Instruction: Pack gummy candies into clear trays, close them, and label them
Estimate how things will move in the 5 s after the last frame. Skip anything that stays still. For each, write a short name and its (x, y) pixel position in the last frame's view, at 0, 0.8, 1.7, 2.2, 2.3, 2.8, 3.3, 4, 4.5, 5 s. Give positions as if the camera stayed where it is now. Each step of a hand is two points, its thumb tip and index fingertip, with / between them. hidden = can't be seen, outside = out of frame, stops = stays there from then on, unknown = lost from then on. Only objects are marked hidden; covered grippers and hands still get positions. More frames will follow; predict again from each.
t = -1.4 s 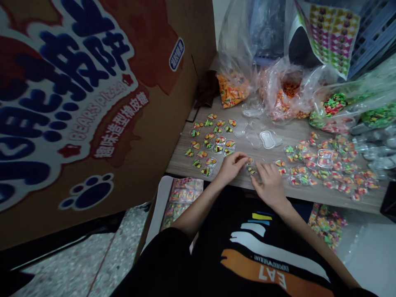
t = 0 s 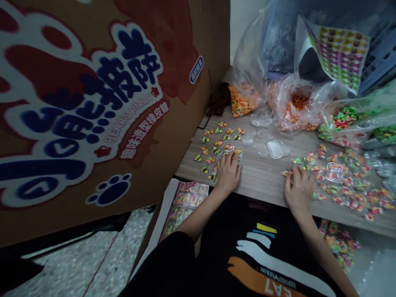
clear tray of gummies: (238, 154) (257, 164) (253, 170) (253, 171) (252, 171) (268, 172) (270, 170) (274, 169) stops
clear tray of gummies: (228, 150) hidden (238, 158) (238, 158) (238, 158) (239, 158) (249, 168) stops
clear plastic tray lid: (275, 149) (271, 149) (254, 165) hidden hidden hidden hidden hidden hidden hidden
clear plastic tray lid: hidden hidden hidden (257, 152) (257, 152) (257, 152) (257, 150) (250, 163) (249, 165) hidden
left hand: (240, 165)/(239, 153) (262, 172)/(258, 158) (253, 176)/(255, 157) (253, 180)/(254, 161) (254, 181)/(254, 162) (239, 173)/(242, 153) (252, 176)/(250, 160) (253, 174)/(247, 156) (253, 178)/(248, 158) (249, 180)/(250, 161)
right hand: (288, 176)/(290, 165) (273, 151)/(274, 140) (253, 170)/(256, 160) (253, 175)/(254, 163) (252, 177)/(254, 163) (267, 177)/(266, 166) (258, 154)/(255, 153) (255, 163)/(252, 158) (254, 165)/(252, 162) (254, 171)/(250, 160)

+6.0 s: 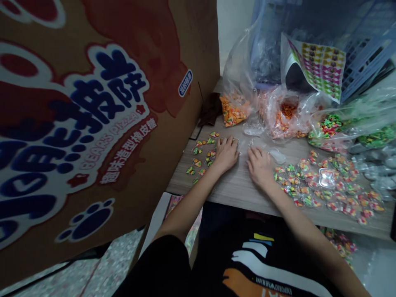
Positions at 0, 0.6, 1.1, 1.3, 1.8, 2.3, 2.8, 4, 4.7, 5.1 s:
clear tray of gummies: (235, 142) (246, 165) (248, 179) (248, 180) (248, 179) (247, 181) (242, 181) hidden hidden hidden
clear tray of gummies: (210, 186) (210, 186) (210, 186) (210, 186) (210, 186) (210, 186) (210, 186) (212, 182) (237, 177) (239, 178)
clear tray of gummies: (202, 178) (202, 178) (202, 178) (202, 178) (202, 178) (202, 178) (202, 178) (204, 173) (211, 171) (211, 171)
clear plastic tray lid: hidden (258, 145) (257, 169) (248, 173) (245, 174) hidden hidden hidden hidden hidden
clear plastic tray lid: (244, 147) (244, 147) (244, 147) (244, 147) (244, 147) (244, 147) (244, 147) (245, 150) (241, 177) (237, 178)
left hand: (238, 151)/(238, 143) (249, 172)/(245, 154) (253, 187)/(245, 165) (250, 186)/(244, 166) (241, 185)/(246, 172) (248, 189)/(248, 172) (237, 186)/(243, 171) (218, 194)/(216, 179) (229, 186)/(235, 174) (235, 185)/(240, 174)
right hand: (250, 161)/(247, 151) (259, 151)/(257, 142) (261, 170)/(258, 160) (255, 182)/(251, 173) (252, 176)/(249, 173) (250, 182)/(245, 169) (244, 183)/(243, 170) (245, 154)/(244, 146) (248, 172)/(248, 171) (242, 175)/(242, 171)

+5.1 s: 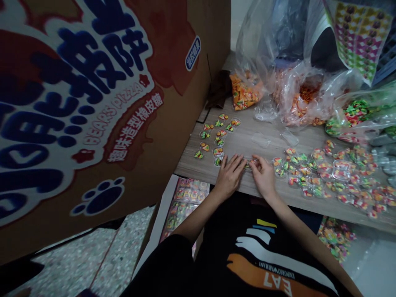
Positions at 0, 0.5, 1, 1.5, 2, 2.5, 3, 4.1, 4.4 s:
clear tray of gummies: (247, 165) (253, 164) (254, 164) (250, 165) (282, 167) hidden hidden hidden hidden
clear tray of gummies: (218, 156) (218, 156) (218, 156) (218, 156) (237, 160) (250, 163) (251, 168) (250, 169) (248, 170)
clear plastic tray lid: (261, 140) (261, 140) (261, 140) (261, 140) (261, 140) (263, 141) (258, 164) (250, 168) (247, 168)
left hand: (243, 171)/(248, 161) (252, 172)/(254, 158) (253, 175)/(255, 159) (237, 170)/(241, 154) (242, 170)/(242, 157) (251, 172)/(254, 155) (259, 177)/(249, 157) (250, 179)/(251, 162) (247, 176)/(249, 162)
right hand: (250, 162)/(251, 157) (258, 159)/(255, 157) (257, 164)/(254, 157) (254, 173)/(252, 160) (289, 163)/(294, 152) (262, 146)/(260, 146) (256, 166)/(257, 160) (252, 171)/(253, 161) (249, 176)/(249, 163)

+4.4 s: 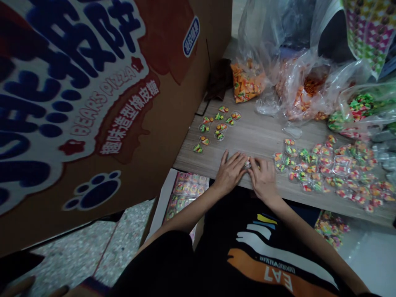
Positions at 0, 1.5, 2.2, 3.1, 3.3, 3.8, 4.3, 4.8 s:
clear tray of gummies: (233, 118) (231, 114) (245, 153) (239, 150) stops
clear plastic tray lid: (293, 132) (288, 129) (249, 147) (245, 153) (250, 153) (250, 156) (248, 157) (248, 159)
left hand: (247, 170)/(250, 156) (242, 124)/(241, 114) (236, 159)/(247, 152) (246, 152)/(245, 155) (251, 154)/(251, 156) (251, 154)/(251, 156) (251, 157)/(249, 158) (251, 159)/(249, 157)
right hand: (249, 170)/(249, 158) (284, 133)/(286, 124) (246, 151)/(244, 141) (255, 150)/(246, 146) (258, 149)/(249, 148) (253, 154)/(246, 149) (250, 157)/(243, 152) (251, 157)/(243, 155)

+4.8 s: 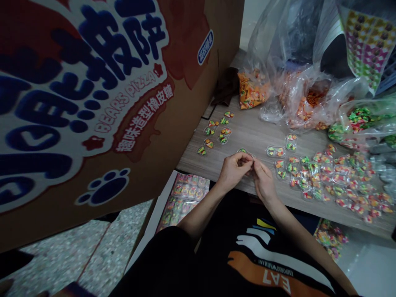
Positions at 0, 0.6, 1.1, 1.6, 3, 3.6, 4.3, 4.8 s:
clear tray of gummies: (226, 118) (226, 118) (226, 118) (226, 118) (253, 159) (244, 162) (243, 163) (245, 166)
clear plastic tray lid: (252, 163) (232, 167) (226, 172) (226, 172) hidden hidden hidden hidden
left hand: (255, 163)/(252, 162) (236, 161)/(231, 162) (229, 166)/(224, 167) (226, 165)/(222, 166) (245, 160)/(257, 152) (242, 168)/(243, 157) (241, 169)/(244, 157) (241, 174)/(248, 161)
right hand: (255, 161)/(246, 159) (256, 157)/(251, 147) (235, 169)/(234, 151) (248, 162)/(243, 151) (261, 158)/(259, 145) (247, 169)/(245, 154) (247, 169)/(244, 155) (246, 177)/(243, 160)

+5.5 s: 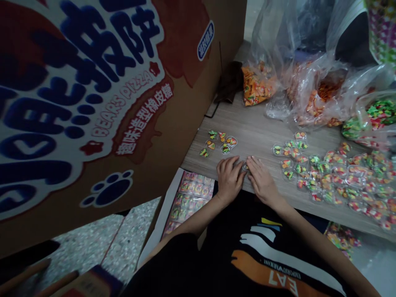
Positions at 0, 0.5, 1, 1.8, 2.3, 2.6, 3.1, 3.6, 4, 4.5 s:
clear tray of gummies: (245, 167) (243, 171) (251, 169) (261, 170) (262, 179) (263, 181) (273, 176) (289, 168) (299, 156) (299, 156)
left hand: (244, 171)/(244, 163) (242, 175)/(246, 162) (243, 176)/(248, 161) (259, 172)/(255, 168) (266, 170)/(264, 174) (270, 170)/(267, 176) (283, 166)/(271, 175) (303, 169)/(290, 172) (275, 153)/(277, 154) (267, 148)/(270, 153)
right hand: (249, 176)/(246, 161) (244, 182)/(243, 163) (254, 185)/(256, 167) (262, 175)/(263, 173) (267, 177)/(266, 180) (269, 179)/(268, 180) (285, 173)/(283, 174) (305, 167)/(303, 164) (328, 149)/(325, 145) (294, 42)/(288, 43)

